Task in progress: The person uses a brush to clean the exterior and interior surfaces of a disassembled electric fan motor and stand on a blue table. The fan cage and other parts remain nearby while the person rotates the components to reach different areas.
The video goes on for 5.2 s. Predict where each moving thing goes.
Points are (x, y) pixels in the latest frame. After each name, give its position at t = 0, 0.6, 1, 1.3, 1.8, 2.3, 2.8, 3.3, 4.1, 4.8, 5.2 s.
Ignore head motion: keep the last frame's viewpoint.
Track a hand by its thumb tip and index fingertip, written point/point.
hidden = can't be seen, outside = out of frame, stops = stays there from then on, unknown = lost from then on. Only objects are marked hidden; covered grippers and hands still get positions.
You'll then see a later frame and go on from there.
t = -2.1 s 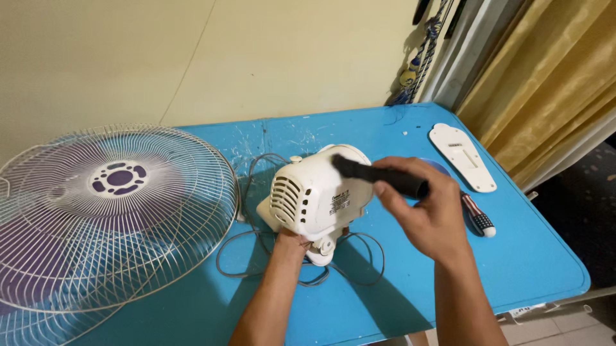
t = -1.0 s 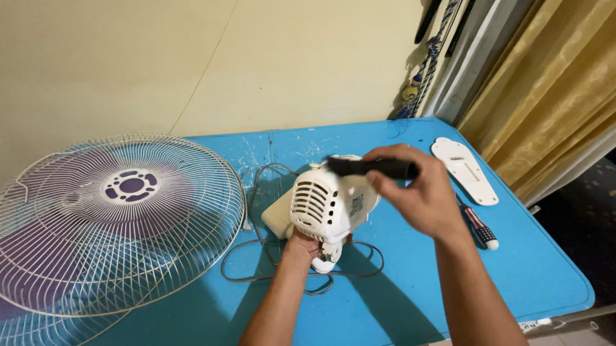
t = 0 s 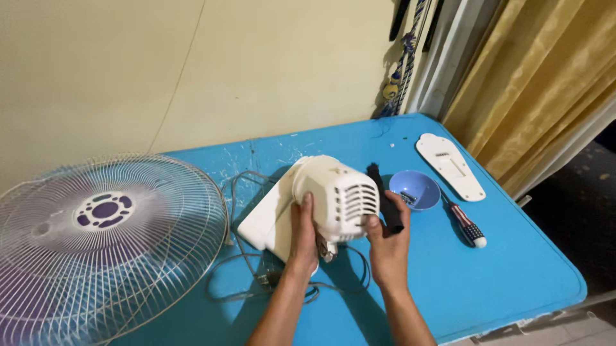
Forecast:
black cleaning brush: (384, 199) (398, 210) (393, 214) (395, 213) (387, 278) (396, 273) (374, 266) (397, 269) (339, 235) (373, 177) (387, 199)
white fan motor housing: (335, 197) (346, 205) (348, 212) (350, 210) (355, 212) (360, 213) (359, 215) (356, 214) (359, 213) (352, 215) (361, 211)
left hand: (307, 195)/(316, 190) (345, 209)/(320, 202) (346, 215)/(323, 206) (346, 216)/(320, 208) (349, 231)/(314, 211) (351, 235)/(317, 208) (346, 243)/(318, 205) (327, 233)/(316, 209) (320, 226)/(316, 213) (330, 227)/(312, 222) (354, 220)/(330, 180)
right hand: (371, 216)/(386, 195) (390, 209)/(387, 201) (386, 211)/(388, 203) (386, 212)/(392, 202) (394, 292)/(396, 267) (397, 286)/(402, 268) (379, 280)/(386, 261) (393, 280)/(400, 264) (341, 249)/(346, 231) (380, 172)/(377, 173) (398, 191)/(392, 191)

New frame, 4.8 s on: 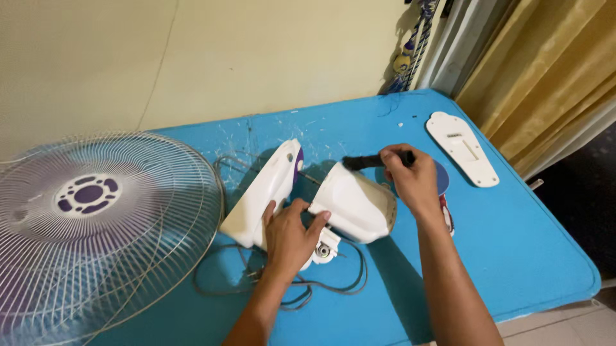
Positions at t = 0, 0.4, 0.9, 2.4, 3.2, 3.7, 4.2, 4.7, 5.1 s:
black cleaning brush: (377, 161) (392, 186) (430, 193) (424, 249) (428, 218) (411, 197) (409, 190) (391, 197) (351, 202)
white fan motor housing: (353, 203) (367, 191) (378, 187) (379, 193) (380, 200) (375, 208) (374, 207) (372, 208) (351, 213)
white and purple fan stand with cord: (263, 199) (263, 199) (263, 199) (263, 199) (263, 199) (263, 199) (263, 199) (263, 199) (262, 184)
left hand: (329, 215)/(309, 208) (355, 208)/(330, 164) (359, 183)/(345, 156) (350, 174)/(343, 166) (354, 173)/(353, 172) (356, 178)/(355, 175) (359, 177)/(359, 172) (338, 187)/(339, 176) (311, 233)/(308, 202)
right hand: (386, 155)/(382, 156) (405, 177)/(398, 177) (443, 187)/(436, 187) (440, 253)/(434, 241) (442, 219)/(434, 214) (426, 194)/(416, 190) (422, 189)/(415, 187) (401, 197)/(397, 190) (347, 211)/(350, 198)

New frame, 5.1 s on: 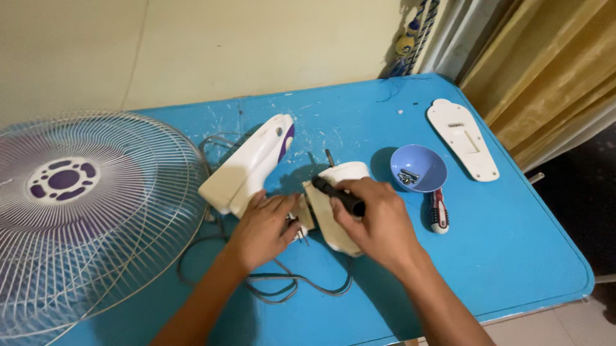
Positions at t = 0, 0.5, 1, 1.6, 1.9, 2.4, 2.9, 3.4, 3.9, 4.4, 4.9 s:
black cleaning brush: (339, 195) (317, 198) (309, 230) (307, 240) (320, 241) (310, 242) (327, 263) (377, 267) (423, 212) (426, 198) (432, 192)
white fan motor housing: (339, 207) (343, 205) (343, 205) (343, 205) (343, 205) (343, 205) (343, 205) (343, 205) (365, 210) (373, 202) (376, 197)
white and purple fan stand with cord: (249, 171) (239, 174) (235, 177) (228, 175) (215, 182) (225, 186) (224, 189) (237, 194) (256, 199) stops
left hand: (299, 224)/(297, 192) (299, 232)/(293, 197) (294, 241)/(295, 196) (291, 242)/(290, 200) (290, 248)/(284, 196) (272, 248)/(264, 201) (301, 245)/(297, 188) (319, 249)/(310, 188) (354, 187)/(321, 168) (356, 197)/(321, 161) (365, 222)/(352, 169)
right hand: (334, 205)/(339, 191) (312, 200)/(317, 185) (305, 240)/(312, 223) (303, 255)/(308, 237) (317, 255)/(322, 239) (306, 250)/(311, 233) (321, 268)/(328, 250) (384, 278)/(390, 261) (423, 234)/(434, 215) (429, 219)/(436, 205) (436, 215)/(442, 200)

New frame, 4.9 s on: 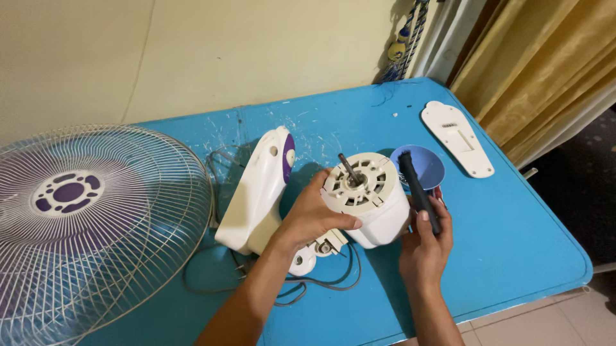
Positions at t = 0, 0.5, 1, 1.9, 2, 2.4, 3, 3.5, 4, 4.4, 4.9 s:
black cleaning brush: (420, 192) (424, 231) (433, 218) (403, 205) (389, 215) (413, 203) (425, 195) (399, 217) (378, 233) (382, 214) (369, 213)
white fan motor housing: (368, 199) (370, 182) (378, 191) (375, 196) (377, 195) (373, 193) (368, 189) (355, 177) (345, 171) (346, 172) (353, 174)
left hand: (359, 224)/(343, 174) (367, 215)/(338, 156) (367, 222)/(347, 164) (364, 230)/(351, 171) (364, 231)/(351, 170) (361, 229)/(346, 168) (357, 225)/(338, 163) (352, 213)/(321, 155) (351, 204)/(317, 152) (355, 208)/(312, 152) (357, 215)/(313, 155)
right hand: (425, 214)/(430, 200) (427, 249)/(443, 232) (430, 239)/(446, 225) (401, 218)/(412, 199) (389, 225)/(400, 206) (409, 213)/(419, 200) (419, 207)/(430, 191) (397, 234)/(408, 220) (383, 241)/(393, 227) (379, 227)/(388, 213) (361, 225)/(368, 210)

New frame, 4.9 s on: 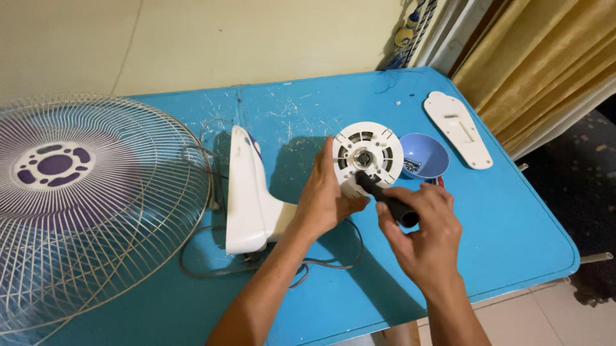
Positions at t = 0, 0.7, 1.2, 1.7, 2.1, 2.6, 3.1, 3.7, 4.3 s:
black cleaning brush: (387, 199) (355, 193) (395, 211) (391, 206) (398, 216) (430, 187) (415, 157) (399, 148) (418, 187)
left hand: (367, 202)/(326, 137) (362, 193)/(319, 138) (367, 197)/(335, 134) (357, 196)/(338, 132) (372, 206)/(333, 133) (378, 207)/(336, 138) stops
right hand: (377, 211)/(387, 196) (351, 200)/(358, 180) (399, 219)/(410, 202) (385, 223)/(396, 208) (399, 224)/(411, 208) (422, 203)/(438, 189) (402, 171)/(414, 157) (387, 156)/(397, 143) (416, 199)/(426, 182)

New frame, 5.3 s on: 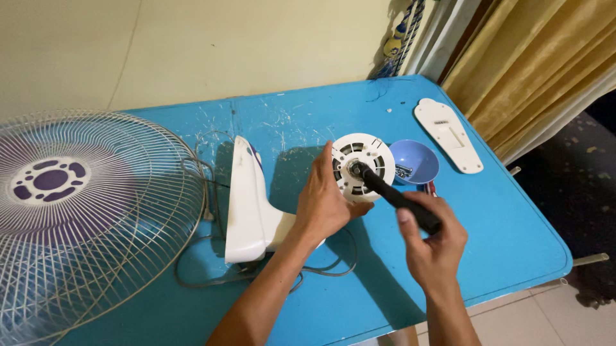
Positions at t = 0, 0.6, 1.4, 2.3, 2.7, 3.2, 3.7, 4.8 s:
black cleaning brush: (397, 198) (421, 206) (411, 222) (396, 222) (398, 220) (357, 230) (341, 250) (341, 261)
white fan motor housing: (361, 168) (363, 163) (341, 148) stops
white and purple fan stand with cord: (251, 208) (251, 208) (251, 208) (259, 190) (264, 192) (281, 225) (268, 223) (267, 222)
left hand: (371, 209)/(324, 144) (374, 200)/(329, 137) (325, 140)/(324, 144) (263, 178)/(237, 166) (266, 194)/(246, 176) (295, 246)/(282, 229) (268, 236)/(265, 226) (264, 248)/(242, 219)
right hand: (406, 216)/(413, 203) (430, 220)/(434, 206) (420, 232)/(421, 219) (405, 231)/(406, 219) (406, 232)/(405, 217) (358, 246)/(359, 227) (348, 266)/(347, 248) (343, 284)/(344, 261)

